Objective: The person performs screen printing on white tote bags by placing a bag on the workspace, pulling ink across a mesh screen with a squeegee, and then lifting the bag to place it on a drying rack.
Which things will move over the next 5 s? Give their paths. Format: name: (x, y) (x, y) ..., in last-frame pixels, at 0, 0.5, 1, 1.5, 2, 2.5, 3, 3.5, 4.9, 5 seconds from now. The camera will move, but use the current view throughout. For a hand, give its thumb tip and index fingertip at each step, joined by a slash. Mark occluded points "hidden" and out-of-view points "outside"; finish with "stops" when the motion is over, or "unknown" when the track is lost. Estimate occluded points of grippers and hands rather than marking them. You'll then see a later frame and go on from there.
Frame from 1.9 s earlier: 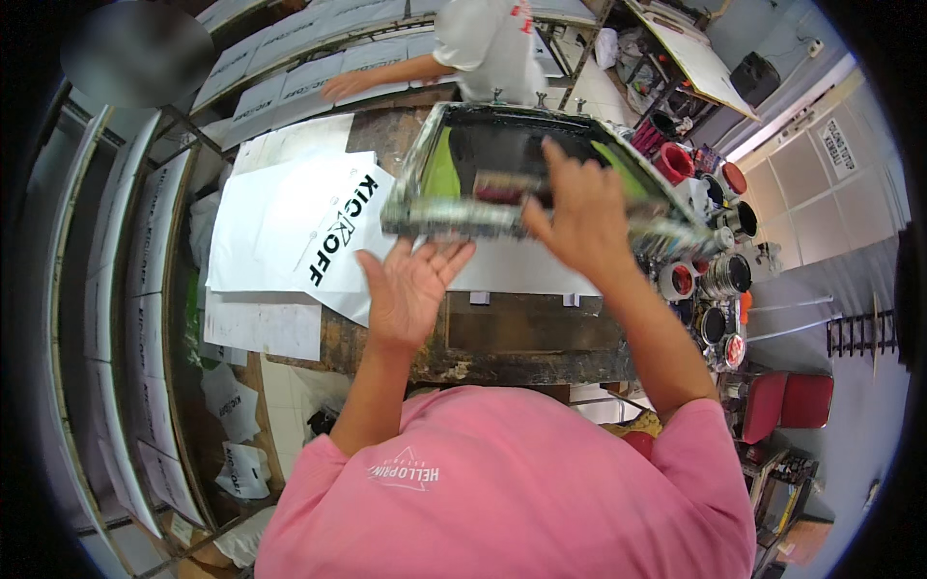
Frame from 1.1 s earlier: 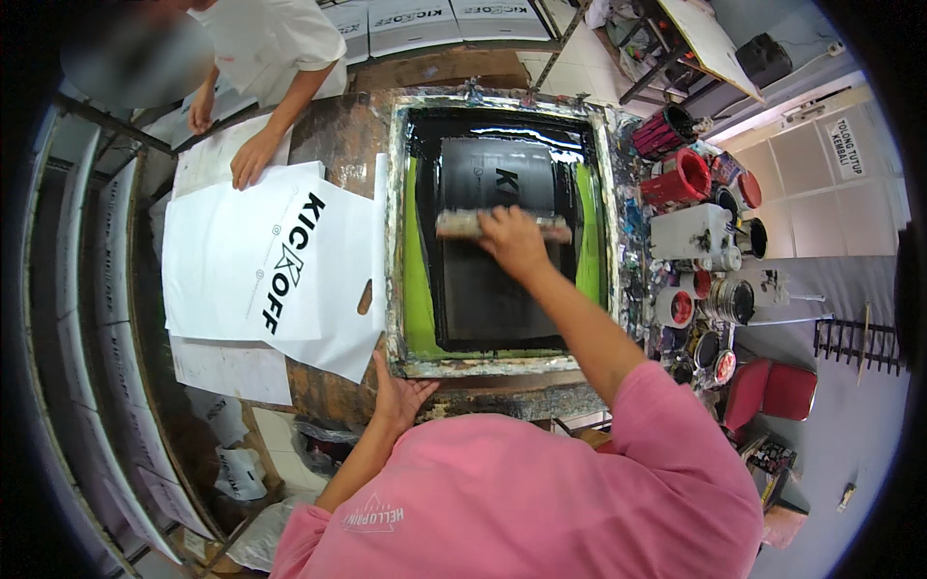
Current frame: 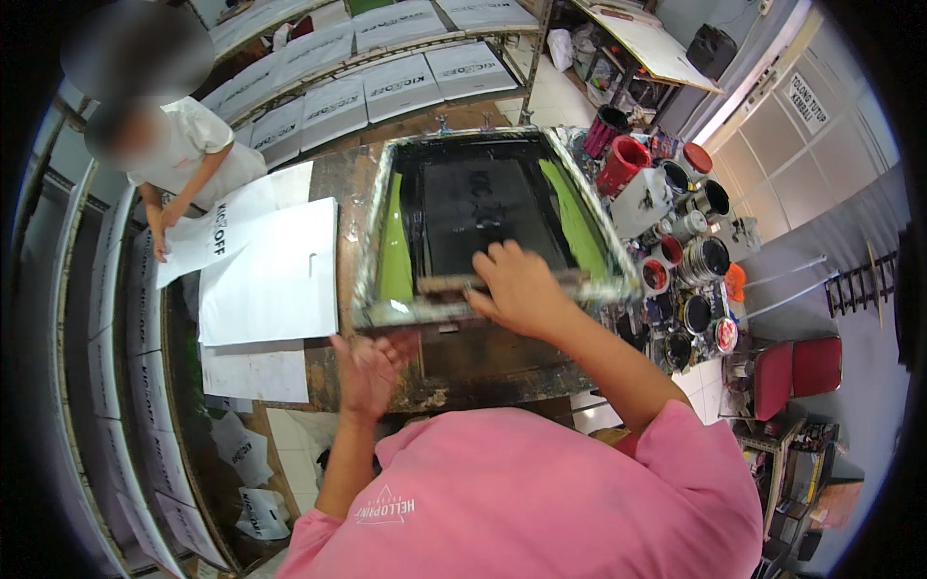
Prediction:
ink-stained screen printing frame: (488, 224) (474, 146) (483, 142) (468, 151) (447, 156) (454, 168) (451, 168) (459, 217) (483, 239) (485, 241)
wooden squeegee: (501, 284) (476, 116) (487, 110) (471, 129) (465, 135) (473, 141) (478, 144) (494, 243) (482, 246) (485, 258)
white tote bag: hidden (481, 248) (483, 244) (385, 267) (332, 285) stops
left hand: (328, 335)/(393, 320) (447, 330)/(407, 298) (439, 280)/(414, 257) (314, 336)/(300, 324) (324, 343)/(298, 362) (336, 338)/(310, 352) (330, 347)/(311, 353) (343, 298)/(418, 278) (366, 350)/(422, 350) (366, 348)/(423, 347)
right hand: (470, 291)/(486, 265) (448, 122)/(478, 119) (447, 115)/(479, 112) (452, 131)/(482, 122) (458, 138)/(486, 128) (464, 141)/(491, 131) (476, 149)/(498, 133) (486, 259)/(487, 207) (460, 258)/(464, 241) (462, 268)/(468, 250)

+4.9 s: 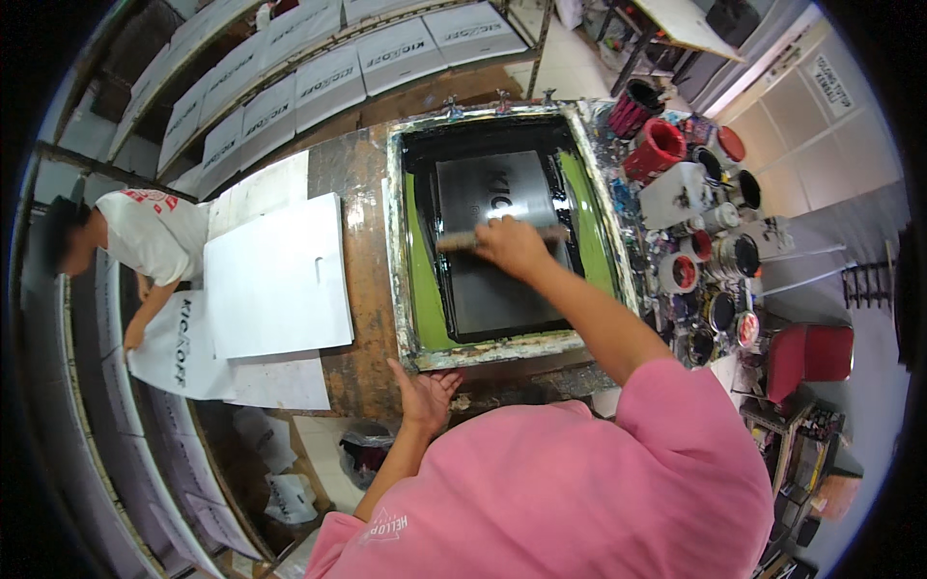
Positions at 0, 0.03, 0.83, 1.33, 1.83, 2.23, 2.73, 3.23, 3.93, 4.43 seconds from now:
ink-stained screen printing frame: (504, 232) (507, 235) (496, 197) (486, 168) (497, 200) (488, 206) (496, 211) (507, 233) (499, 234) (508, 228)
wooden squeegee: (503, 239) (507, 254) (496, 179) (484, 137) (503, 172) (499, 187) (509, 201) (516, 334) (484, 151) (525, 297)
white tote bag: (483, 255) (483, 255) (483, 255) (496, 252) (478, 268) (373, 302) (278, 320) stops
left hand: (386, 361)/(443, 351) (386, 360)/(444, 349) (472, 338)/(431, 305) (475, 338)/(430, 304) (393, 305)/(387, 287) (290, 347)/(279, 332) (349, 316)/(357, 270) (398, 345)/(442, 347) (390, 356)/(438, 361) (388, 355)/(436, 342)
right hand: (479, 253)/(483, 234) (483, 265)/(488, 245) (465, 190)/(500, 165) (448, 142)/(489, 120) (468, 175)/(503, 150) (476, 195)/(507, 169) (487, 215)/(510, 145) (498, 349)/(499, 327) (457, 161)/(468, 150) (494, 307)/(508, 282)

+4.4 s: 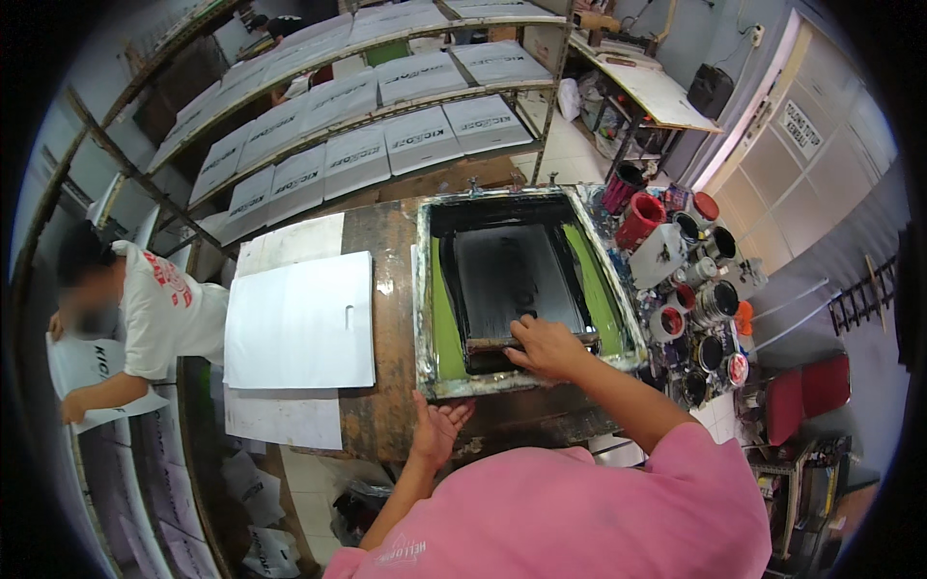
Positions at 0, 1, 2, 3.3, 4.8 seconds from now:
ink-stained screen printing frame: (519, 287) (523, 213) (520, 235) (509, 303) (512, 229)
wooden squeegee: (533, 343) (517, 203) (518, 219) (498, 237) (517, 210)
white tote bag: hidden (507, 315) (324, 360) stops
left hand: (410, 391)/(451, 388) (488, 365)/(449, 341) (271, 394)/(256, 391) (411, 398)/(443, 418) (485, 387)/(448, 358)
right hand: (506, 351)/(518, 331) (496, 206)/(520, 194) (494, 221)/(518, 209) (479, 246)/(484, 237) (503, 217)/(526, 203)

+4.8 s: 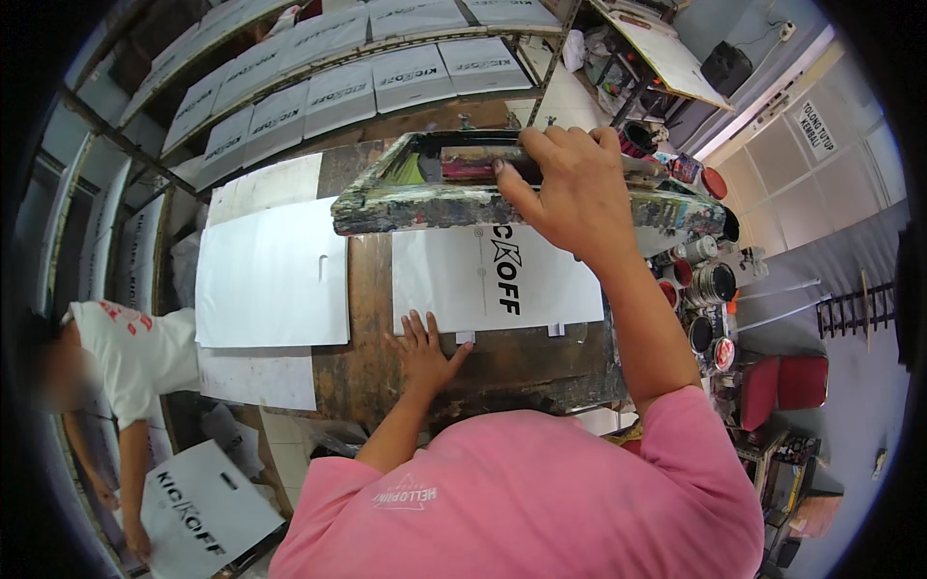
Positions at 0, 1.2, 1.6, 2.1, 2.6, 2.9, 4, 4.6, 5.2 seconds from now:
ink-stained screen printing frame: (514, 185) (520, 187) (530, 207) (503, 250) (489, 251) (492, 251) (536, 212) (538, 160) (516, 182)
wooden squeegee: (521, 164) (529, 170) (541, 191) (513, 344) (487, 198) (478, 175) (537, 210) (538, 137) (522, 163)
white tote bag: (495, 275) (367, 280) (297, 287) (297, 287) (297, 287) (297, 287) (297, 287) hidden hidden
white tote bag: hidden (505, 302) (505, 302) (505, 302) (505, 302) (505, 302) (505, 302) (507, 262) (334, 299)
left hand: (467, 346)/(428, 313) (285, 338)/(270, 325) (323, 306)/(306, 289) (401, 345)/(440, 349) (396, 351)/(431, 366) (391, 358)/(428, 370) (444, 320)/(410, 295) (424, 289)/(406, 269) (265, 355)/(247, 346)
right hand: (504, 170)/(532, 156) (507, 168)/(534, 154) (508, 199)/(536, 146) (492, 360)/(494, 339) (467, 211)/(470, 197) (452, 186)/(461, 176) (499, 213)/(526, 196) (502, 136)/(528, 121) (501, 166)/(526, 147)

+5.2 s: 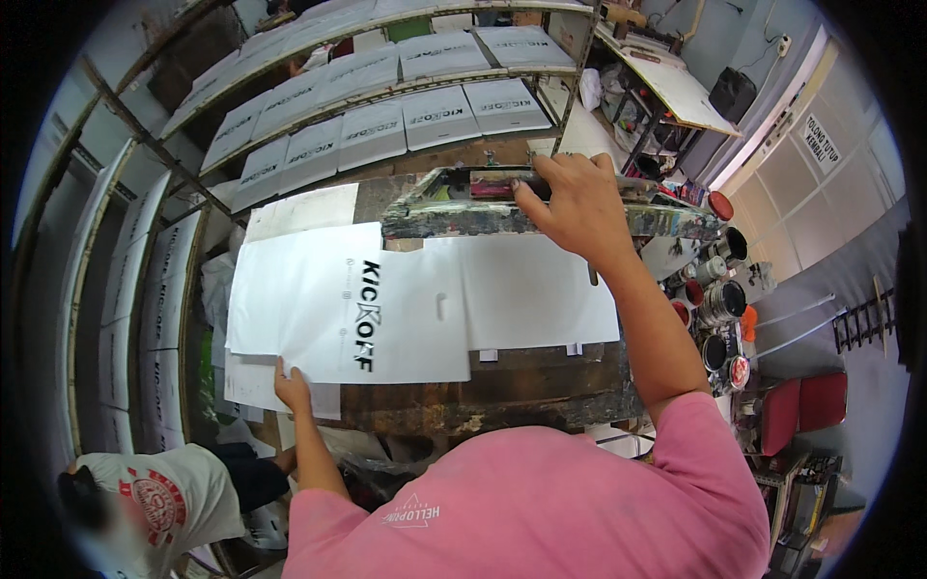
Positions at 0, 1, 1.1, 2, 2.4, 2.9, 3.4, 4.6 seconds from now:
ink-stained screen printing frame: (539, 203) (530, 280) (526, 282) (526, 276) (544, 257) (539, 219) (546, 184) (536, 231)
wooden squeegee: (543, 187) (532, 363) (528, 341) (520, 274) (557, 299) (539, 203) (542, 162) (540, 225)
white tote bag: (371, 316) (331, 322) (331, 322) (331, 322) (331, 322) (331, 322) (331, 322) hidden
white tote bag: (529, 292) (529, 292) (529, 292) (529, 292) (529, 292) (529, 292) (526, 280) (330, 335)
left hand: (299, 362)/(283, 352) (432, 364)/(469, 374) (429, 369)/(466, 381) (429, 372)/(468, 378) (407, 344)/(476, 325) (489, 362)/(453, 327) (497, 338)/(468, 312) (404, 319)/(406, 287)
right hand: (526, 189)/(546, 174) (513, 377)/(513, 353) (509, 355)/(510, 331) (499, 286)/(505, 269) (523, 309)/(537, 287) (519, 208)/(542, 200) (513, 160)/(536, 153) (517, 235)/(536, 180)

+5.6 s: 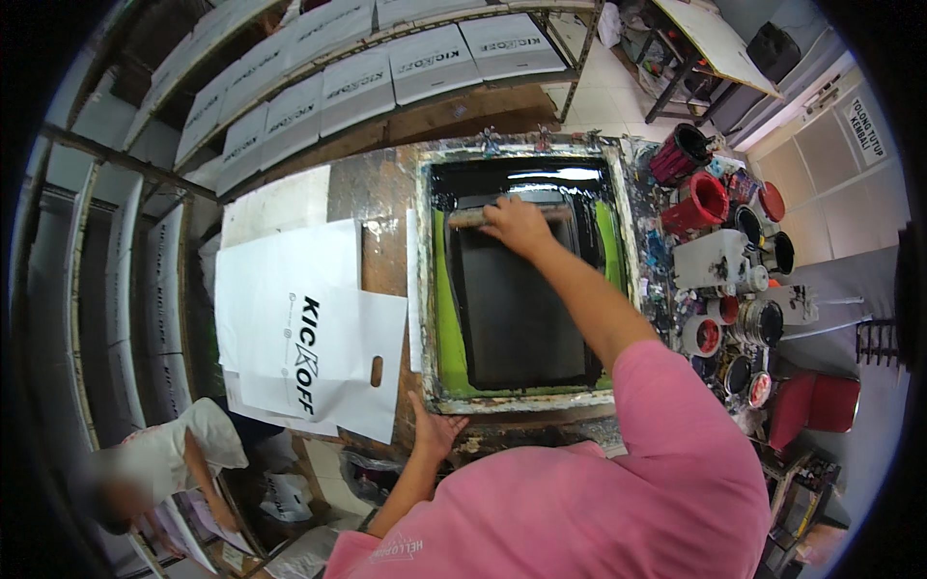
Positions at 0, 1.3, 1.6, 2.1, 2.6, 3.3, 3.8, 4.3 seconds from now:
ink-stained screen printing frame: (521, 275) (546, 307) (545, 292) (538, 282) (545, 279) (533, 283) (538, 283) (537, 323)
wooden squeegee: (508, 216) (536, 290) (524, 271) (525, 252) (535, 249) (533, 251) (539, 248) (546, 333)
white tote bag: (517, 324) (517, 324) (517, 324) (519, 320) (510, 361) (371, 380) (335, 431) (335, 431)
left hand: (409, 389)/(445, 391) (496, 392)/(467, 348) (514, 400)/(478, 357) (499, 391)/(455, 356) (477, 352)/(443, 322) (300, 380)/(279, 380) (519, 381)/(496, 340) (312, 421)/(388, 342)
right hand: (484, 232)/(491, 215) (485, 305)/(525, 274) (479, 289)/(524, 251) (483, 264)/(530, 237) (489, 261)/(534, 235) (476, 264)/(523, 235) (480, 262)/(528, 231) (492, 339)/(523, 259)

